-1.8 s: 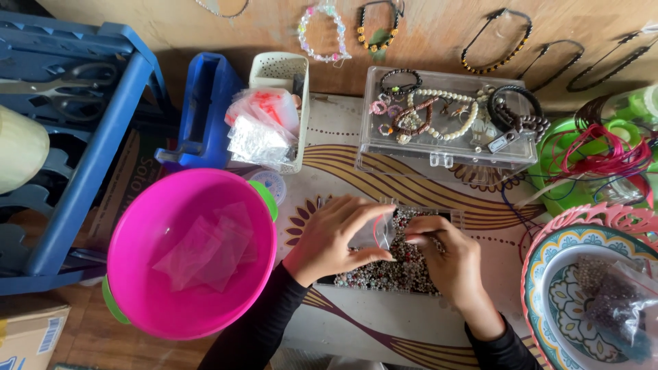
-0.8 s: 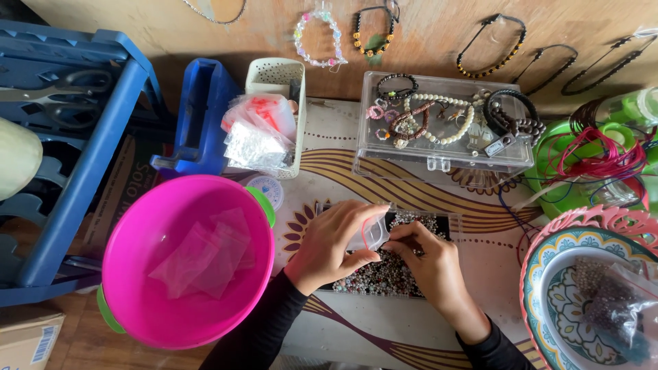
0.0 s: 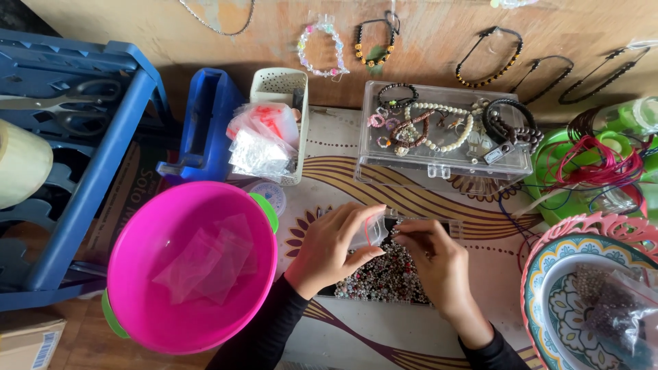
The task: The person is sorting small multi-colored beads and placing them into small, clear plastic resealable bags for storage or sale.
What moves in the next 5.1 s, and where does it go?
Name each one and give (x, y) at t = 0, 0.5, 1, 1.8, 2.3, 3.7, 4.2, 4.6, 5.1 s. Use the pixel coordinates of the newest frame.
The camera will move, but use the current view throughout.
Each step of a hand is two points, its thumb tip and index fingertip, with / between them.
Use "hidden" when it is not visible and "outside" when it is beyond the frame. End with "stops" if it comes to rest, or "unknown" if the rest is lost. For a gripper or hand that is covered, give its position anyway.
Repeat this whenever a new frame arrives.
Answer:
small clear resealable bag: (370, 231) (372, 231) (368, 231) (370, 233) (342, 212) (333, 209) stops
left hand: (387, 246)/(381, 206) (390, 247)/(381, 207) (385, 242)/(378, 206) (390, 249)/(378, 208) (353, 225)/(352, 188) (339, 222)/(341, 183) stops
right hand: (400, 241)/(403, 229) (407, 239)/(407, 230) (405, 241)/(409, 230) (415, 244)/(423, 237) (407, 253)/(394, 245) (370, 240)/(366, 249) (358, 237)/(354, 251) (358, 241)/(346, 252) (356, 267)/(355, 260)

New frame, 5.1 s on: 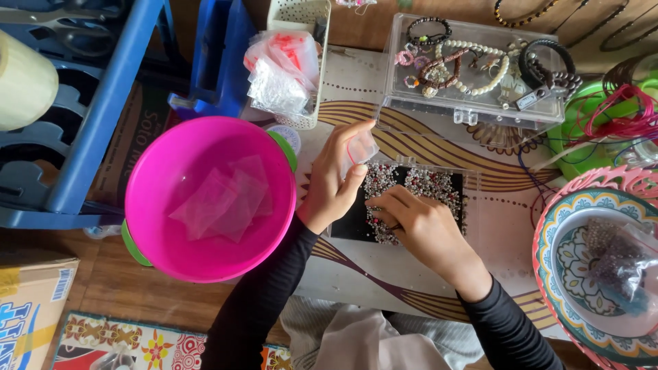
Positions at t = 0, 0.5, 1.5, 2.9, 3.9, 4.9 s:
small clear resealable bag: (360, 148) (411, 176) (479, 199) stops
left hand: (363, 164)/(369, 121) (389, 185)/(403, 143) (335, 194)/(331, 166) (322, 198)/(330, 168) (373, 202)/(356, 201) (375, 201)/(356, 197)
right hand: (375, 210)/(374, 203) (417, 185)/(425, 171) (420, 237)/(408, 221) (343, 174)/(348, 174) (413, 196)/(393, 180) (386, 220)/(391, 216)

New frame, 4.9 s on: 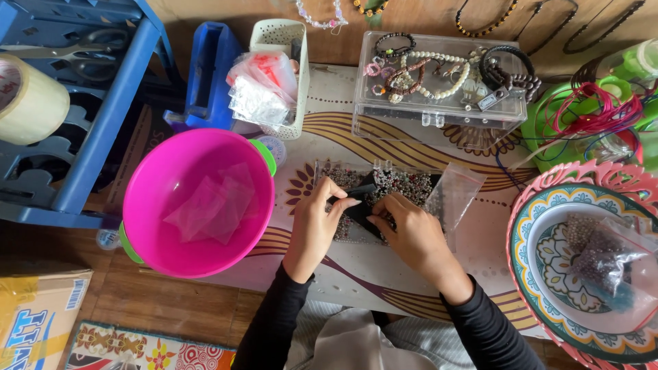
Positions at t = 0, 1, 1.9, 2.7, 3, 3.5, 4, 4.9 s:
black rectangular mat: (374, 203) (372, 204) (373, 201) (369, 200) (370, 197) (371, 194) (372, 190) (388, 178)
left hand: (358, 200)/(341, 197) (355, 207)/(358, 198) (350, 193)/(351, 185) (359, 194)/(340, 157) (366, 200)/(354, 167) (377, 189)/(369, 182) (376, 183)/(371, 180) (394, 185)/(388, 149)
right hand: (373, 220)/(378, 215) (379, 219)/(381, 212) (389, 232)/(393, 199) (378, 224)/(385, 187) (383, 220)/(389, 193) (381, 229)/(387, 180) (381, 230)/(394, 181) (376, 222)/(406, 178)

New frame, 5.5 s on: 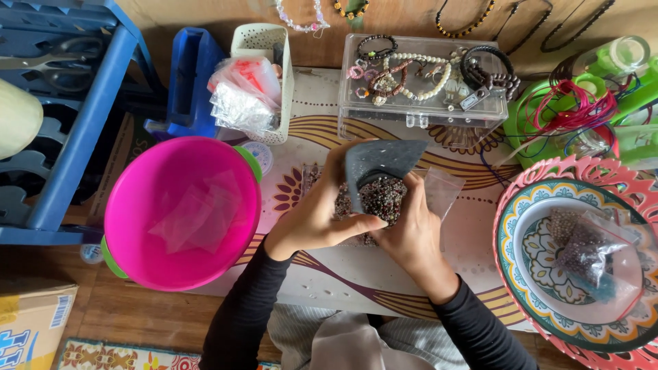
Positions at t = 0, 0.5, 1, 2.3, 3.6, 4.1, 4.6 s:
small clear resealable bag: (442, 193) (442, 193) (442, 193) (442, 193) (377, 248) (278, 309) (287, 362)
black rectangular mat: (380, 173) (344, 174) (351, 169) (403, 140) (409, 147) stops
left hand: (379, 228)/(365, 139) (328, 203)/(329, 164) (305, 160)/(315, 171) (363, 146)/(349, 122) (401, 232)/(378, 174) (303, 292)/(294, 254) (310, 349)/(313, 305)
right hand: (363, 215)/(400, 170) (386, 203)/(392, 187) (421, 181)/(422, 169) (473, 174)/(463, 159) (408, 253)/(391, 211) (421, 303)/(427, 292) (388, 300)/(387, 293)

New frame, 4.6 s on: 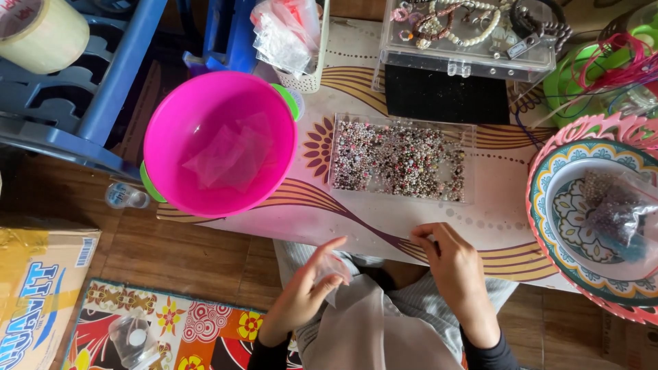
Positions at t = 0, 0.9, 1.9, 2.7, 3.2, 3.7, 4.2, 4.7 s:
small clear resealable bag: (332, 271) (377, 265) (349, 263) (348, 262) (351, 262) (340, 260) (371, 277) (459, 278)
black tweezers: hidden hidden (426, 257) (395, 239) (371, 246) (351, 247) (391, 231) (528, 269)
left hand: (343, 277)/(345, 240) (401, 281)/(384, 223) (363, 265)/(354, 254) (367, 262)/(348, 259) (366, 262)/(348, 262) (354, 258)/(336, 251) (386, 285)/(374, 257) (469, 282)/(472, 272)
right hand: (418, 241)/(417, 235) (401, 252)/(395, 238) (408, 258)/(406, 250) (394, 244)/(399, 236) (372, 254)/(372, 246) (361, 254)/(358, 246) (393, 243)/(396, 230) (524, 279)/(535, 282)

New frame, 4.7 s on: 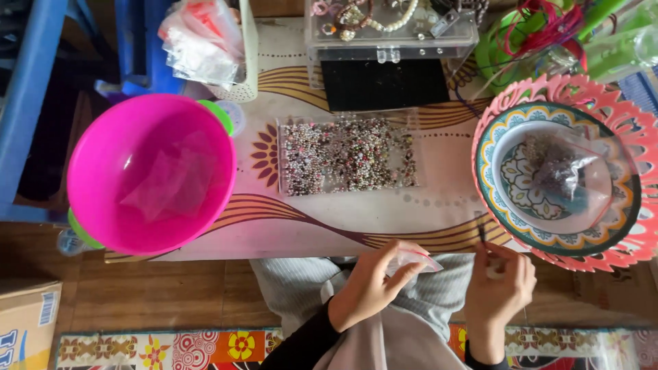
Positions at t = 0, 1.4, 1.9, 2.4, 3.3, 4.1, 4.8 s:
small clear resealable bag: (415, 263) (294, 87) (286, 87) (300, 89) (306, 93) (304, 99) (307, 101)
left hand: (421, 267)/(423, 256) (307, 76)/(307, 76) (254, 96)/(291, 42) (313, 96)/(306, 69) (308, 97)/(318, 77) (292, 102)/(321, 88) (330, 112)/(316, 73)
right hand: (481, 247)/(491, 249) (333, 143)/(327, 136) (366, 118)/(362, 109) (355, 148)/(346, 144) (356, 133)/(354, 127) (338, 117)/(336, 115) (331, 126)/(331, 123)

